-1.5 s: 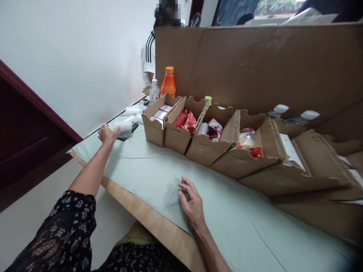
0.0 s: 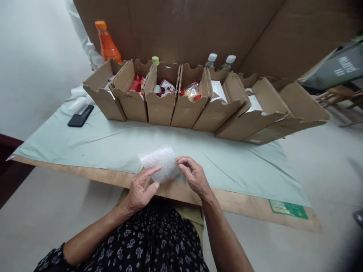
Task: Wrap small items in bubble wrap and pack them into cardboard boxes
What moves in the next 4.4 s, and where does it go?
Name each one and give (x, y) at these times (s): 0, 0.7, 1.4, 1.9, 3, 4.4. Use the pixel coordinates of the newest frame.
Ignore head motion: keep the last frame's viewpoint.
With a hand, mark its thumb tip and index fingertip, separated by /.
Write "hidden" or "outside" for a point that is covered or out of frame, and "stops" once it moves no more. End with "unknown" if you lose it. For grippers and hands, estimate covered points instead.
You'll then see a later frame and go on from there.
bubble wrap sheet: (159, 164) (164, 178) (177, 169) (177, 169) (179, 161) (179, 159)
open cardboard box: (105, 92) (105, 92) (105, 92) (105, 92) (105, 92) (106, 104)
left hand: (158, 180)/(160, 166) (136, 157)/(137, 149) (151, 164)/(157, 159) (151, 163)/(154, 156) (165, 162)/(170, 151) (100, 114)/(104, 114)
right hand: (178, 165)/(175, 162) (174, 183)/(176, 188) (198, 161)/(196, 157) (201, 174)/(200, 166) (192, 164)/(191, 152) (198, 169)/(199, 158)

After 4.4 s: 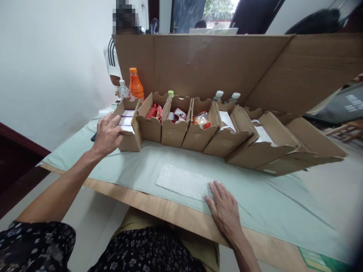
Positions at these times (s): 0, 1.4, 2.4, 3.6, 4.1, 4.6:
bubble wrap sheet: (188, 183) (185, 184) (193, 190) (149, 123) (149, 130) (150, 130)
open cardboard box: (128, 126) (145, 137) stops
left hand: (122, 134)/(125, 135) (174, 189)/(179, 183) (164, 182)/(163, 183) unknown
right hand: (208, 196)/(209, 184) (189, 193)/(186, 182) (220, 198)/(223, 203) (171, 124)/(163, 124) (171, 129)/(168, 130) (179, 127)/(175, 132)

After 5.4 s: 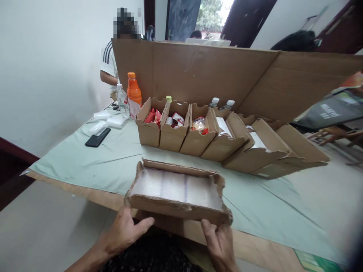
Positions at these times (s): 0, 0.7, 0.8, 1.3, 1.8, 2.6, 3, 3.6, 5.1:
open cardboard box: (176, 194) (134, 165) (119, 161) (105, 157) (118, 128) (124, 123) stops
left hand: (146, 210)/(134, 181) (123, 185)/(105, 171) (112, 178)/(94, 169) (104, 183)/(72, 165) (125, 143)/(95, 131) (140, 150)/(139, 145) (140, 150)/(138, 144) (148, 173)/(145, 163) unknown
right hand: (201, 212)/(210, 190) (162, 171)/(165, 152) (146, 159)/(149, 142) (135, 148)/(137, 137) (137, 163)/(135, 156) (140, 160)/(136, 162) (135, 191)/(135, 181) (234, 212)/(235, 198) (309, 173)/(293, 170)

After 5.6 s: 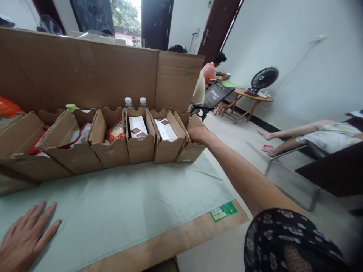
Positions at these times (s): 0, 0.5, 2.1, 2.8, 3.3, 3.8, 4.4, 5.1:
bubble wrap sheet: hidden hidden hidden hidden hidden hidden (85, 206) (81, 217)

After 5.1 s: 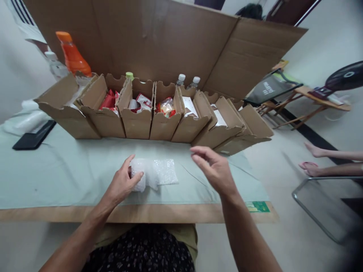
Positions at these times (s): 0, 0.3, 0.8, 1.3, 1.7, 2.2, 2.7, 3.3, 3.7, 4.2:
bubble wrap sheet: (142, 174) (148, 169) (150, 173) (176, 190) (167, 175) (149, 176) (148, 176) (121, 174) stops
bubble wrap sheet: hidden hidden hidden hidden hidden hidden hidden (160, 178) (152, 178) (155, 175)
left hand: (143, 171)/(136, 157) (147, 170)/(140, 153) (144, 174)/(147, 155) (164, 196)/(169, 173) (135, 174)/(137, 170) (152, 187)/(157, 177) (153, 188)/(157, 176) (169, 196)/(153, 161) (147, 175)/(149, 174) (133, 172)/(135, 174)
right hand: (189, 159)/(186, 154) (153, 170)/(158, 147) (157, 170)/(152, 171) (186, 175)/(182, 177) (201, 159)/(201, 162) (196, 114)/(190, 116) (182, 119)/(186, 121) (168, 167)/(169, 178) (163, 177)/(165, 151) (180, 166)/(180, 157)

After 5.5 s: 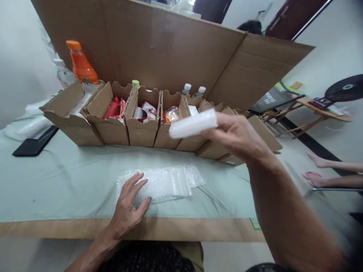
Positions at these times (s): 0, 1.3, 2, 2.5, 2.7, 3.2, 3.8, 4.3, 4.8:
bubble wrap sheet: (159, 184) (183, 176) stops
bubble wrap sheet: (193, 125) (147, 193) (159, 198) (151, 182) (150, 181) (148, 180) (145, 184) (145, 184) hidden
bubble wrap sheet: (138, 113) (138, 113) (138, 113) (138, 113) (138, 113) (143, 92) (160, 197) (159, 213) (154, 183)
left hand: (145, 194)/(148, 180) (147, 194)/(146, 180) (142, 193)/(153, 187) (146, 192)/(150, 178) (152, 197)/(156, 185) (149, 196)/(153, 183) (152, 200)/(152, 183) (133, 228)/(143, 203) (137, 191)/(144, 179)
right hand: (202, 129)/(199, 131) (148, 202)/(150, 190) (172, 189)/(173, 178) (178, 144)/(175, 139) (144, 109)/(143, 106) (152, 89)/(152, 91) (173, 211)/(176, 198) (181, 195)/(179, 191) (169, 187)/(166, 181)

